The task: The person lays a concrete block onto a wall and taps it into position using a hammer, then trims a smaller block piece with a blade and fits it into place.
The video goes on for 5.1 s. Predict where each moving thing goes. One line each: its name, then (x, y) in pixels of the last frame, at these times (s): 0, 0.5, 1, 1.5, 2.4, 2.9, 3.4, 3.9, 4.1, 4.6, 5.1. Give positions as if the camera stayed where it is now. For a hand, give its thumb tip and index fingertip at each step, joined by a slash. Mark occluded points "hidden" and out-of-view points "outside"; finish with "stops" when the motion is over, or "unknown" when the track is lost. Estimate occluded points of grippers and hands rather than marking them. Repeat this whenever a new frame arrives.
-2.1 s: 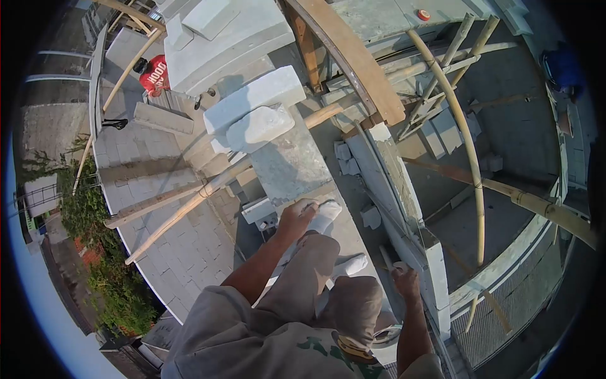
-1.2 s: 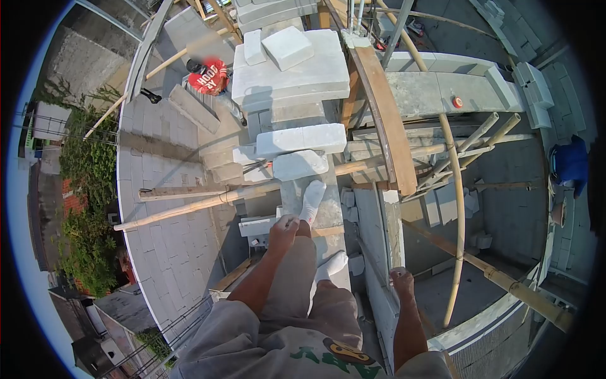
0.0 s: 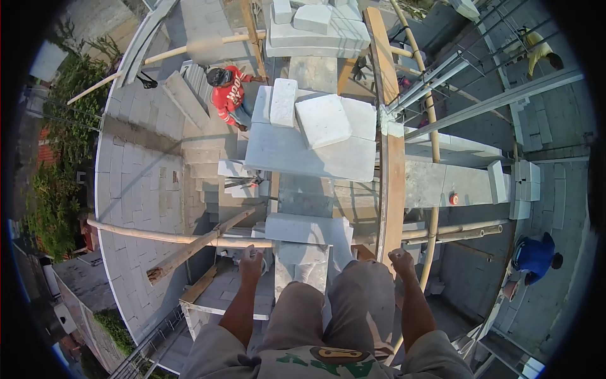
wide squarish block offcut: (323, 120) (323, 120) (321, 128) (325, 116) (309, 61) (309, 77) (313, 82) stops
narrow block offcut: (283, 102) (283, 102) (281, 99) (282, 99) (284, 102) (285, 101) (283, 97) (278, 201) (286, 201) stops
left hand: (260, 251)/(252, 247) (261, 181)/(241, 179) (290, 89)/(272, 87) (291, 92)/(271, 87) (298, 101)/(273, 89) (296, 102)/(273, 90) (294, 101)/(270, 90) (275, 189)/(258, 206) (287, 192)/(265, 204) (255, 186)/(249, 195) (232, 156)/(235, 162)
right hand: (390, 253)/(392, 254) (344, 174)/(344, 180) (343, 143)/(339, 153) (351, 124)/(344, 130) (319, 72)/(311, 49) (317, 86)/(311, 69) (314, 120)/(321, 108) (325, 145)/(331, 137) (326, 156)/(331, 149) (364, 164)/(375, 163) (372, 162)/(371, 173)

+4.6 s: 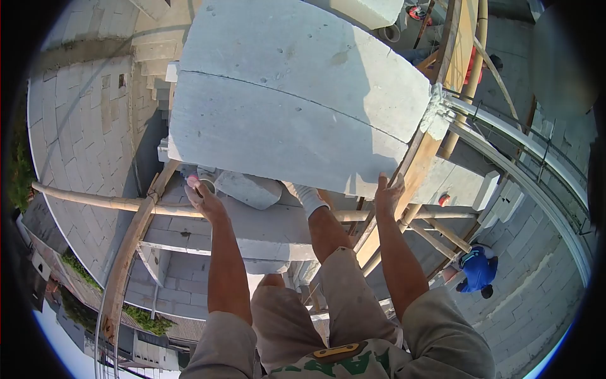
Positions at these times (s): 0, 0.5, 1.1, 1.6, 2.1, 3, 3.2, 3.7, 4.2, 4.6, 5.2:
long white concrete block: (284, 135) (283, 140) (275, 175) (269, 175) (266, 173) (259, 324) (254, 347) outside outside outside outside
left hand: (196, 181)/(189, 184) (152, 132)/(163, 130) (163, 142)/(148, 155) (196, 185)/(151, 145) (188, 187)/(194, 148) (233, 364)/(195, 358) (253, 369)/(221, 374) outside outside outside outside
right hand: (382, 173)/(398, 172) (395, 176)/(384, 176) (385, 186)/(392, 199) (345, 209)/(378, 172) (328, 220)/(343, 179) (368, 337)/(267, 351) outside outside outside outside outside

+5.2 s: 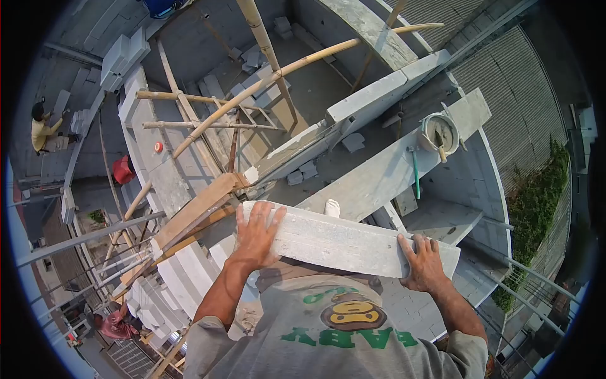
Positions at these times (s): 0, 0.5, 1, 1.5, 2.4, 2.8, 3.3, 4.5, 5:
long white concrete block: (345, 242) (326, 214) (283, 155) (277, 138) (279, 149) (285, 147) (287, 147) (284, 148) (282, 148)
left hand: (277, 255)/(282, 209) (282, 239)/(270, 201) (252, 192)/(234, 162) (246, 172)/(231, 151) unknown
right hand: (407, 281)/(402, 236) (399, 231)/(377, 192) (343, 147)/(310, 125) (309, 130)/(284, 117) (313, 139)/(291, 128) (313, 140)/(292, 129) (314, 141)/(293, 131) (327, 120)/(326, 109) (329, 117)/(328, 107)

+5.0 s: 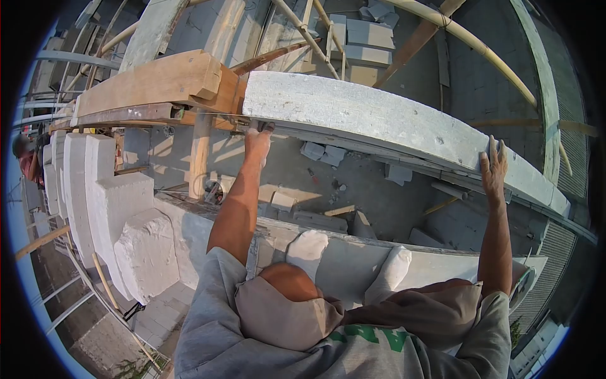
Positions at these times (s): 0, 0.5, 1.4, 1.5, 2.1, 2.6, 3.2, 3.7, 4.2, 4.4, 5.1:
long white concrete block: (369, 114) (369, 115) (373, 121) (374, 119) (368, 113) (382, 125) (393, 131) (401, 125) (406, 125) (406, 123) (400, 123)
green-handled hammer: (473, 299) (473, 299) (473, 299) (473, 299) (473, 299) (473, 299) (473, 299) (473, 299) (473, 299) (473, 299) (476, 284)
left hand: (273, 125)/(266, 115) (276, 126)/(273, 119) (277, 124)/(273, 116) (278, 125)/(274, 116) (280, 122)/(275, 118) (269, 123)/(272, 119) (285, 142)/(282, 137) (343, 110)/(327, 82) (347, 115)/(328, 83) (344, 113)/(326, 81) (351, 118)/(329, 84)
right hand: (482, 154)/(491, 137) (483, 154)/(491, 138) (482, 155)/(492, 140) (481, 155)/(491, 139) (482, 154)/(491, 138) (492, 158)/(503, 145) (462, 188)/(466, 185) (469, 168)/(465, 174) (462, 217)/(474, 208) (475, 265)/(486, 266) (469, 285)/(465, 290)

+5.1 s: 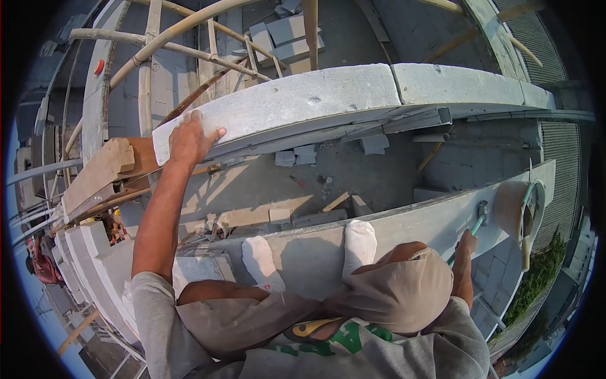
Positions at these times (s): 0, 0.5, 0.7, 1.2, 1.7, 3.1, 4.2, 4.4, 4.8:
long white concrete block: (282, 106) (273, 110) (270, 110) (270, 112) (268, 110) (263, 112) (239, 115) (234, 117) (246, 111)
green-handled hammer: (475, 226) (357, 177) (342, 164) (341, 156) (318, 188) (210, 179) (176, 169) (156, 163) (138, 156)
left hand: (223, 131)/(197, 114) (224, 131)/(198, 116) (223, 130)/(196, 115) (223, 131)/(198, 116) (224, 129)/(199, 112) (214, 135)/(198, 112) (182, 124)/(165, 113) (164, 141)/(145, 138) (173, 142)/(150, 138)
right hand: (469, 230)/(466, 236) (371, 185)/(372, 174) (357, 167)/(356, 154) (358, 159)/(356, 147) (345, 191)/(346, 176) (238, 176)/(236, 168) (253, 161)/(284, 149) (229, 153)/(268, 140) (218, 141)/(261, 137)

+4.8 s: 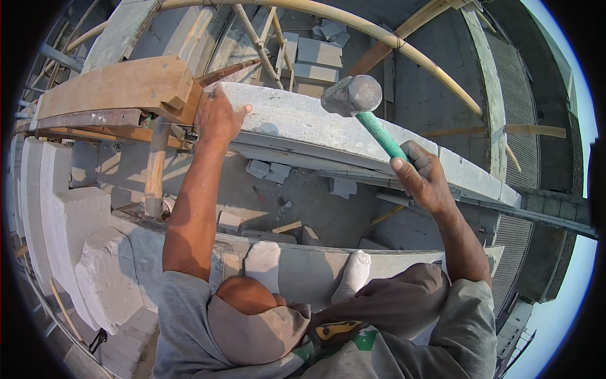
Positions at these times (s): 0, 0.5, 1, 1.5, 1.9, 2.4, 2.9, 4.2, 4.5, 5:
long white concrete block: (327, 123) (339, 131) (337, 131) (340, 132) (339, 132) (338, 131) (330, 128) stops
green-handled hammer: (379, 133) (417, 158) (436, 180) (438, 184) (460, 170) (441, 164) (412, 160) (404, 141) (381, 152) (389, 149)
right hand: (397, 160)/(400, 169) (423, 176)/(420, 189) (438, 189)/(432, 202) (442, 194)/(431, 206) (462, 184)/(446, 194) (447, 183)/(435, 195) (422, 176)/(415, 193) (412, 156)/(405, 174) (396, 165)/(398, 183) (401, 163)/(397, 182)

